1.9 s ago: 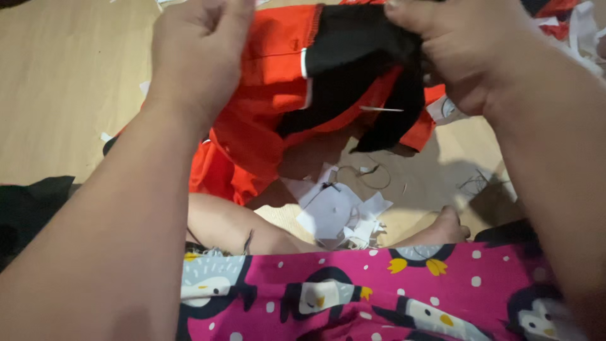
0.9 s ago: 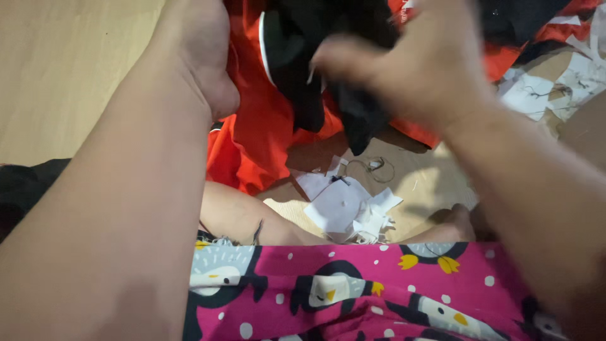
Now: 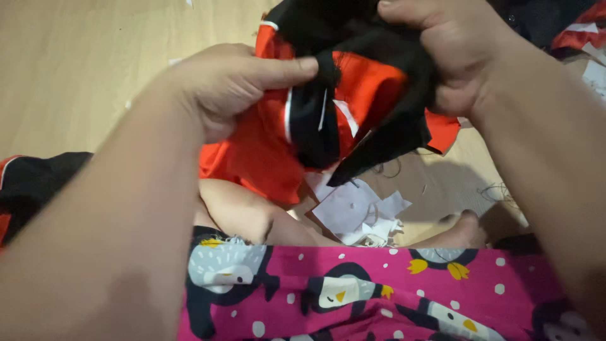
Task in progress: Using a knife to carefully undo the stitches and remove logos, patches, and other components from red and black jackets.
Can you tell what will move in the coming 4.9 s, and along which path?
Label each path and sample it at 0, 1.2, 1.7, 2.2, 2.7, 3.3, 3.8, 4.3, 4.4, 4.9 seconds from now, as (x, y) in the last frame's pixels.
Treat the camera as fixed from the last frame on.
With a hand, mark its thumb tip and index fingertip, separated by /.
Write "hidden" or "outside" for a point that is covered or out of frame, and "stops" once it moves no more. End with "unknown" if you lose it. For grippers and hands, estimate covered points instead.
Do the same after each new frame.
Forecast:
red and black jacket: (308, 109) (292, 128) (289, 119) (293, 120) (291, 126) (294, 130) (254, 122) (288, 116) stops
black thread snips: hidden hidden (396, 31) (413, 41) (414, 62) (426, 53) (458, 34) (438, 47) (396, 54) (420, 59)
left hand: (309, 51)/(323, 80) (281, 49)/(310, 67) (231, 48)/(305, 45) (253, 57)/(290, 54) (308, 54)/(285, 40) (266, 42)/(253, 69) (331, 89)/(316, 102) (281, 34)/(292, 53) (283, 32)/(296, 54) (269, 41)/(285, 54)
right hand: (376, 16)/(359, 24) (361, 66)/(369, 65) (363, 40)/(377, 63) (371, 44)/(384, 63) (384, 75)/(382, 75) (387, 68)/(395, 82) (413, 39)/(414, 52) (385, 52)/(391, 75) (355, 61)/(367, 83) (393, 87)/(404, 81)

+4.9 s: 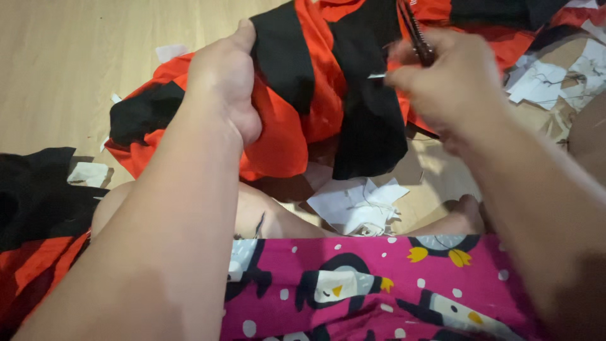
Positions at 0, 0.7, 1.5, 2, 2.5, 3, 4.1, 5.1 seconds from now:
red and black jacket: (275, 104) (225, 112) (310, 99) (221, 109) (225, 110) (226, 110) (231, 109) (256, 120)
black thread snips: (417, 36) (430, 22) (463, 27) (420, 42) (430, 29) (455, 24) (416, 41) (463, 30)
left hand: (252, 19)/(271, 35) (319, 23)/(338, 118) outside (323, 31)/(320, 6) (339, 51)/(347, 40) (371, 66)/(366, 74) (377, 25)/(384, 35) (406, 77)/(372, 94)
right hand: (388, 68)/(400, 61) (381, 45)/(394, 61) (388, 33)/(414, 25) (365, 52)/(371, 49) (374, 47)/(382, 53) (391, 42)/(394, 35) (358, 63)/(374, 62) (405, 32)/(411, 46)

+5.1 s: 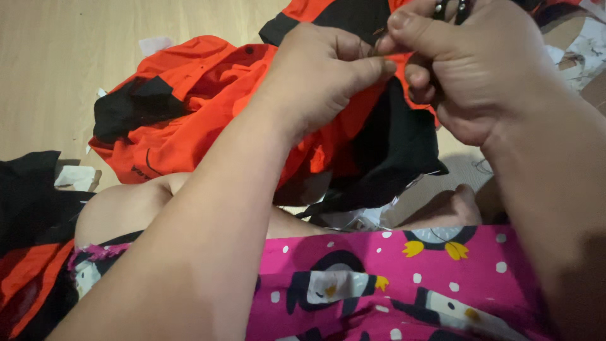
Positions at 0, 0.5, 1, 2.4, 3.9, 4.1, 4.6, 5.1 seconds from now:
red and black jacket: (237, 114) (211, 114) (226, 112) (273, 114) (295, 121) (294, 120) (283, 120) (279, 119)
black thread snips: (453, 9) (415, 30) hidden (503, 8) (437, 94) (445, 99) (452, 92) (456, 90)
left hand: (394, 62)/(358, 82) (345, 27)/(345, 44) (389, 35)/(384, 49) (368, 68)/(380, 76) (396, 86)/(400, 95) (385, 82)/(390, 91) (348, 56)/(353, 65) (395, 63)/(385, 70)
right hand: (392, 14)/(398, 29) (356, 61)/(373, 62) outside/(417, 25) (480, 37)/(463, 27) (440, 108)/(446, 94) (450, 101)/(453, 92) (421, 110)/(435, 115) (422, 107)/(434, 108)

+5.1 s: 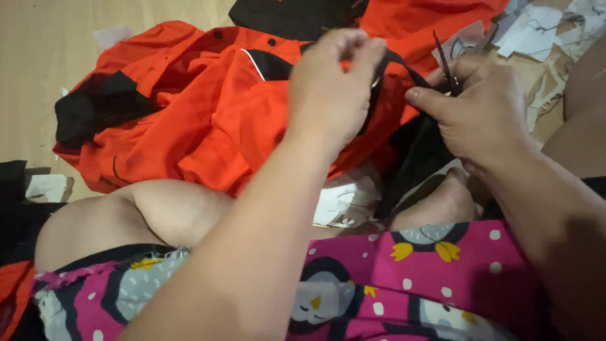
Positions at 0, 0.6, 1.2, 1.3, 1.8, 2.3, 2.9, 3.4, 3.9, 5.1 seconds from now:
black thread snips: (448, 68) (469, 58) (421, 91) (417, 93) (419, 94) (421, 94) (410, 99) (417, 97) (399, 99) (399, 96)
left hand: (376, 41)/(366, 50) (378, 80)/(378, 100) (373, 96)/(376, 104) (374, 95)/(378, 105) (376, 104)/(378, 112) (366, 100)/(370, 110) (372, 104)/(375, 111) (362, 95)/(368, 102) (371, 97)/(376, 105) (360, 95)/(362, 77)
right hand: (410, 90)/(424, 91) (440, 81)/(453, 81) (408, 102)/(414, 73) (407, 103)/(413, 76) (407, 105)/(418, 81) (411, 104)/(425, 82) (400, 110)/(409, 88) (404, 106)/(420, 84) (395, 110)/(406, 88) (396, 109)/(407, 85)

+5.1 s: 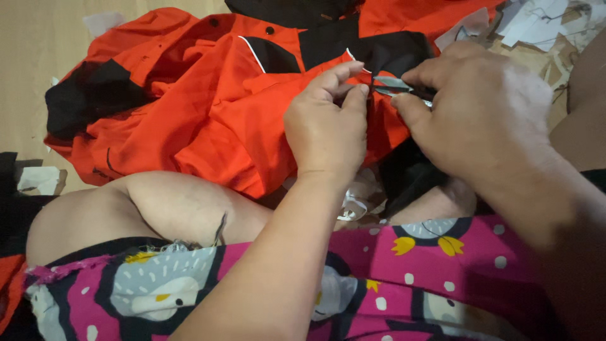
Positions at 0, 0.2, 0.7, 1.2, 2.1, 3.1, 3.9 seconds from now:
red and black jacket: (246, 104) (245, 106) (243, 105) (243, 107) (243, 104) (280, 107) (255, 109)
black thread snips: (400, 88) (400, 95) (394, 88) (391, 95) (403, 86) outside (443, 41)
left hand: (360, 87)/(362, 68) (364, 89)/(369, 71) (352, 82)/(355, 72) (355, 85)/(358, 76) (382, 101)/(364, 71) (553, 84)/(522, 42) (383, 107)/(378, 101)
right hand: (396, 101)/(408, 76) (396, 101)/(406, 87) (389, 103)/(400, 76) (391, 101)/(400, 88) (380, 112)/(377, 97) (582, 61)/outside (402, 54)/(417, 70)

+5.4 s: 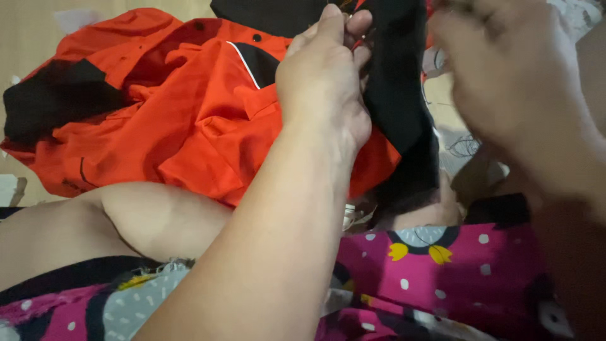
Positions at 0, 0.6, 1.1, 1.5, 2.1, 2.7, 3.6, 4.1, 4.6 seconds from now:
red and black jacket: (227, 114) (235, 109) (236, 113) (236, 107) (212, 114) (209, 111) (238, 116) (231, 112) (231, 113)
black thread snips: hidden (469, 24) (482, 23) (460, 62) (488, 65) (413, 40) (484, 21) (438, 24) (426, 58)
left hand: (331, 8)/(342, 15) (435, 65)/outside (406, 60)/(394, 65) (428, 61)/(403, 30) (339, 51)/(330, 48) (364, 57)/(351, 64) (423, 51)/(420, 57) (373, 33)/(377, 40) (386, 38)/(394, 48)
right hand: (439, 23)/(459, 43) (426, 37)/(436, 54) (435, 44)/(454, 61) (439, 29)/(448, 50) (473, 36)/(494, 35) (376, 66)/(386, 76) (436, 32)/(465, 61) (449, 33)/(424, 48) (417, 86)/(426, 48)

